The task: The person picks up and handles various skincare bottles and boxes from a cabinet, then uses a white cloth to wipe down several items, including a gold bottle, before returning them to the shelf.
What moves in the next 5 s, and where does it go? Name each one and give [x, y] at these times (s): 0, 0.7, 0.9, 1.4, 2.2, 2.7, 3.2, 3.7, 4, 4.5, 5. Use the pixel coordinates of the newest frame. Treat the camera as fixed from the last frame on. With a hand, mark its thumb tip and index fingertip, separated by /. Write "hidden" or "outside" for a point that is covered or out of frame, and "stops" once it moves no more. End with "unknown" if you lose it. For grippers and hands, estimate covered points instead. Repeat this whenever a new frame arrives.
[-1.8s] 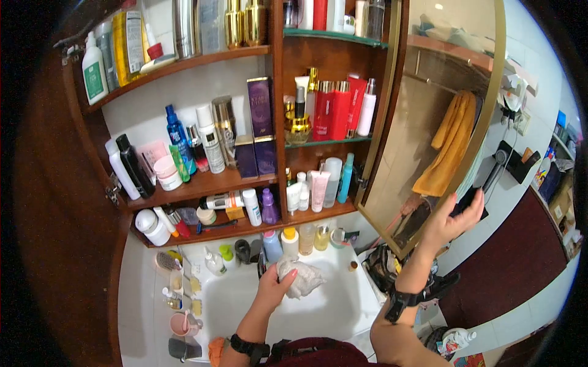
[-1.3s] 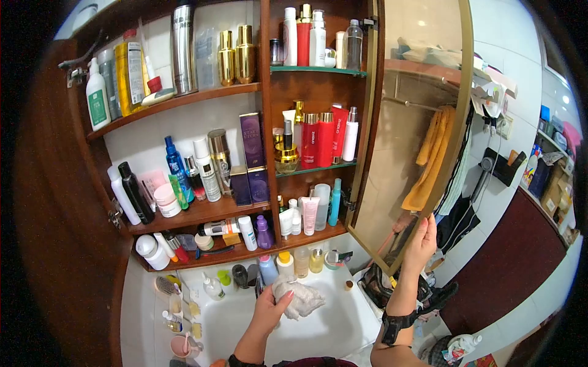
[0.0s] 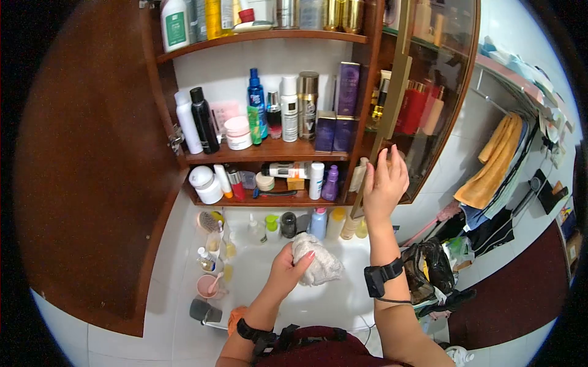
gold-framed glass cabinet door: [420, 96] [418, 87] [414, 109] stops
white cloth: [318, 261] [310, 261] [308, 257] [304, 243] [312, 211] [325, 224] [330, 223] [372, 209] [372, 209] [365, 221] [374, 223]
left hand: [311, 255]/[311, 244] [303, 251]/[301, 240] [299, 244]/[298, 235] [298, 223]/[295, 211] [281, 168]/[286, 170] [308, 211]/[310, 206] [331, 194]/[344, 198] [308, 148]/[309, 143] [303, 159]/[306, 156] [312, 200]/[303, 189] [321, 192]/[302, 173]
right hand: [372, 166]/[385, 151] [361, 158]/[375, 138] [350, 169]/[364, 150] [307, 230]/[303, 206] [345, 194]/[337, 193] [353, 205]/[343, 203] [338, 236]/[357, 212] [396, 206]/[379, 191] [387, 207]/[382, 193] [381, 214]/[378, 203] [388, 217]/[388, 207]

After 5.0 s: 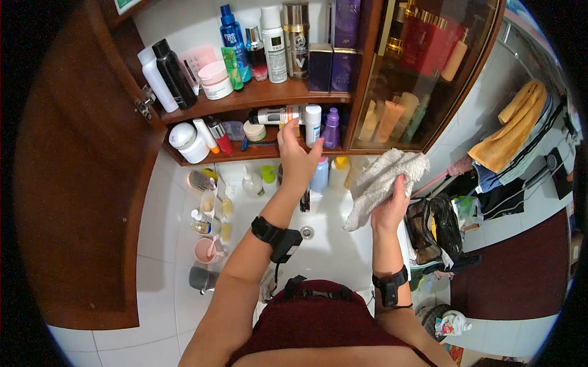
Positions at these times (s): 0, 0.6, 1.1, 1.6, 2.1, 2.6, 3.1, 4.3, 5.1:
white cloth: [383, 182] [375, 154] [383, 153] [350, 129] [390, 172] [393, 152] [392, 166] [390, 166] [361, 157]
short purple box with gold top: [320, 68] [320, 68] [322, 68] [327, 90] [336, 129] [348, 152] [369, 160] [353, 137] [272, 86]
left hand: [319, 141]/[295, 119] [330, 69]/[295, 40] [330, 74]/[312, 52] [338, 148]/[337, 113] [343, 135]/[322, 97] [361, 154]/[339, 125] [365, 177]/[346, 157] [334, 162]/[316, 110] [270, 80]/[241, 62]
right hand: [400, 175]/[400, 162] [395, 154]/[393, 135] [399, 155]/[397, 137] [340, 170]/[344, 145] [394, 172]/[401, 144] [386, 145]/[390, 130] [413, 144]/[385, 122] [376, 169]/[389, 141] [350, 160]/[356, 140]

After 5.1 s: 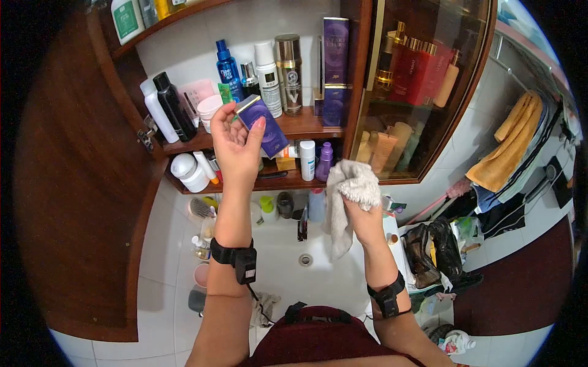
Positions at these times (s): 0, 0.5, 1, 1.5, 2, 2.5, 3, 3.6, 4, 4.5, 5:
white cloth: [351, 193] [302, 132] [286, 128] [249, 135] [305, 134] [279, 136] [251, 143] [275, 147] [268, 170] [247, 140] [259, 152]
short purple box with gold top: [264, 127] [264, 203] [269, 194] [247, 200] [299, 205] [282, 205] [258, 198] [250, 182] [296, 104] [313, 105] [313, 105]
green tube: [226, 95] [226, 95] [226, 95] [226, 95] [226, 95] [226, 95] [226, 95] [226, 95] [226, 95] [226, 95] [252, 120]
left hand: [261, 121]/[234, 103] [246, 188]/[264, 158] [243, 179]/[267, 159] [222, 187]/[244, 167] [284, 188]/[302, 167] [261, 189]/[280, 168] [239, 184]/[255, 163] [240, 172]/[240, 143] [297, 95]/[279, 69] [302, 106]/[290, 80] [241, 131]/[242, 114]
right hand: [340, 195]/[346, 176] [301, 137]/[294, 130] [275, 143]/[287, 133] [250, 152]/[247, 136] [308, 156]/[307, 139] [279, 153]/[283, 137] [259, 146]/[252, 133] [280, 142]/[272, 133] [247, 141]/[249, 120] [252, 146]/[252, 131] [265, 148]/[252, 138]

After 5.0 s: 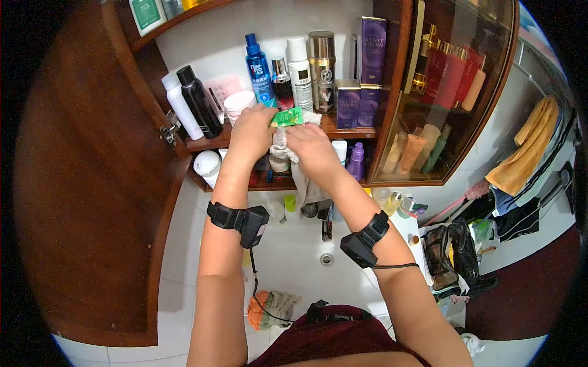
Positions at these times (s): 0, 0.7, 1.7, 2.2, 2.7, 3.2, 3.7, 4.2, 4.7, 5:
white cloth: [292, 151] [273, 148] [320, 182] [321, 183] [322, 184] [284, 143] [282, 145] [267, 145] [249, 159] [252, 153]
green tube: [287, 117] [232, 109] [265, 98] [316, 96] [323, 93] stops
pink and white cream jar: [239, 105] [239, 105] [239, 105] [239, 105] [239, 105] [240, 110] [242, 108] [208, 121] [197, 137] [205, 132]
left hand: [272, 129]/[273, 112] [240, 116]/[233, 105] [268, 110]/[263, 102] [318, 105]/[314, 96] [323, 111]/[312, 98] [245, 122]/[222, 105] [253, 117]/[222, 102] [221, 126]/[183, 119] [207, 147]/[170, 137] [215, 141]/[179, 129]
right hand: [299, 147]/[285, 136] [276, 143]/[263, 132] [334, 181]/[318, 165] [329, 185]/[317, 172] [334, 188]/[318, 175] [295, 149]/[284, 132] [288, 147]/[282, 133] [276, 152]/[265, 139] [236, 138]/[239, 124] [251, 147]/[244, 133]

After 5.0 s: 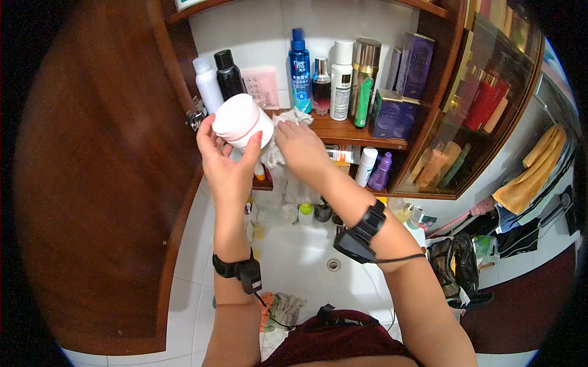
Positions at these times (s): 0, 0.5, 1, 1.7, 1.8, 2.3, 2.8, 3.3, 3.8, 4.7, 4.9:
white cloth: [285, 151] [329, 153] [326, 153] [263, 138] [263, 139] [247, 133] [245, 141] [285, 165] [281, 176] [295, 196] [293, 202]
pink and white cream jar: [243, 123] [277, 105] stops
black spray can: [229, 75] [229, 75] [229, 75] [230, 83] [230, 82] [190, 140] [197, 137] [237, 86] [242, 89] stops
white spray can: [208, 85] [208, 85] [208, 85] [208, 85] [208, 85] [208, 85] [208, 85] [208, 85] [206, 93] [216, 94] [210, 104]
left hand: [257, 134]/[215, 115] [290, 113]/[258, 93] [289, 116]/[261, 95] [246, 100]/[215, 88] [246, 99]/[216, 89] [216, 153]/[177, 145] [223, 154]/[186, 140] [252, 104]/[224, 90] [224, 118]/[207, 107] [234, 119]/[209, 113] [233, 131]/[206, 123]
right hand: [285, 145]/[279, 129] [338, 154]/[332, 135] [337, 152]/[330, 133] [269, 155]/[252, 137] [271, 155]/[254, 137] [246, 152]/[240, 135] [247, 148]/[243, 136] [301, 166]/[286, 150] [298, 157]/[291, 142] [301, 183]/[298, 169] [304, 175]/[300, 161]

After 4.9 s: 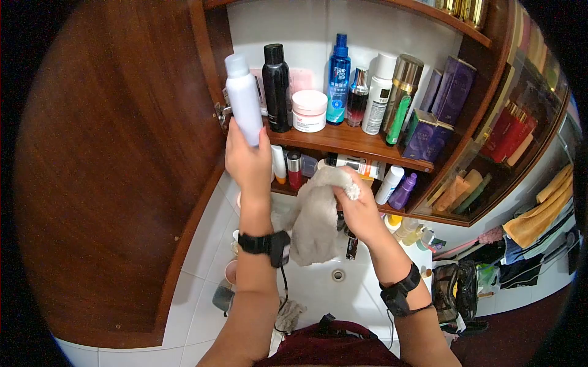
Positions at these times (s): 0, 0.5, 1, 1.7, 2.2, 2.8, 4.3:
white cloth: [317, 213] [252, 143] [248, 158] [251, 157] [251, 158] [286, 162] [354, 175]
white spray can: [244, 99] [199, 216] [195, 228] [200, 233] [211, 240] [209, 247] [309, 321]
left hand: [263, 130]/[235, 118] [251, 234]/[226, 220] [257, 246]/[234, 231] [263, 254]/[237, 234] [272, 260]/[246, 239] [273, 263]/[247, 244] [318, 270]/[297, 227]
right hand: [333, 187]/[330, 172] [251, 163]/[249, 129] [241, 146]/[244, 125] [244, 133]/[242, 126] [247, 136]/[244, 130] [289, 154]/[277, 141] [366, 157]/[351, 141]

